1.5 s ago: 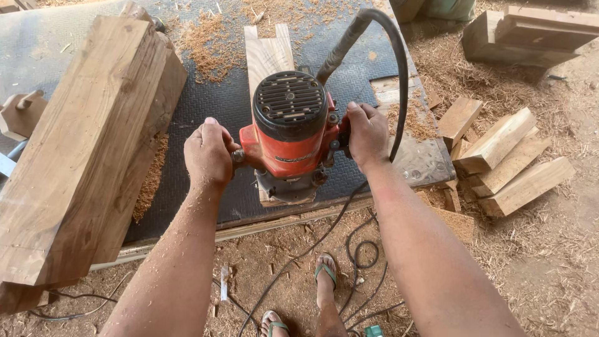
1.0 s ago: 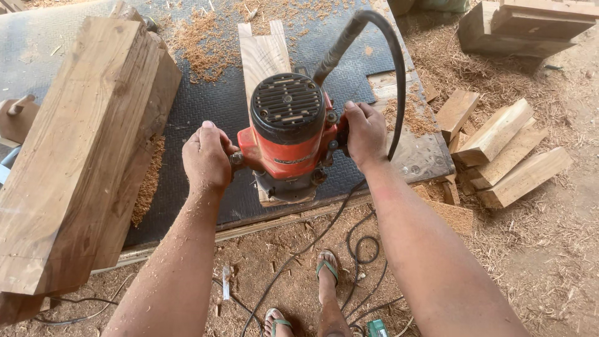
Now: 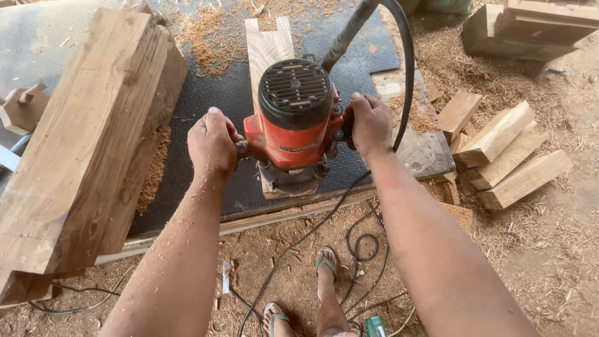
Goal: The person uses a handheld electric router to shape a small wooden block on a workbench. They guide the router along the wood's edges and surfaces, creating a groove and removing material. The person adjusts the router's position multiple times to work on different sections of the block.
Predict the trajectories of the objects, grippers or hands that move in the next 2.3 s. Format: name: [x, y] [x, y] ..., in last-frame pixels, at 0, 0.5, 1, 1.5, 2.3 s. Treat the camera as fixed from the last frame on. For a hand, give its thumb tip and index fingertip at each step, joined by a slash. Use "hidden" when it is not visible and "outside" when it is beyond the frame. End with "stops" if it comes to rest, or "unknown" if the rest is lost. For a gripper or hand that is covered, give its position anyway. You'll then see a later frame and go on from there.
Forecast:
red and black electric router: [293, 126] [292, 130] [294, 133] [300, 142] [291, 132]
left hand: [212, 109]/[231, 130] [211, 113]/[230, 132] [214, 115]/[231, 134] [224, 120]/[239, 141] [212, 106]/[229, 129]

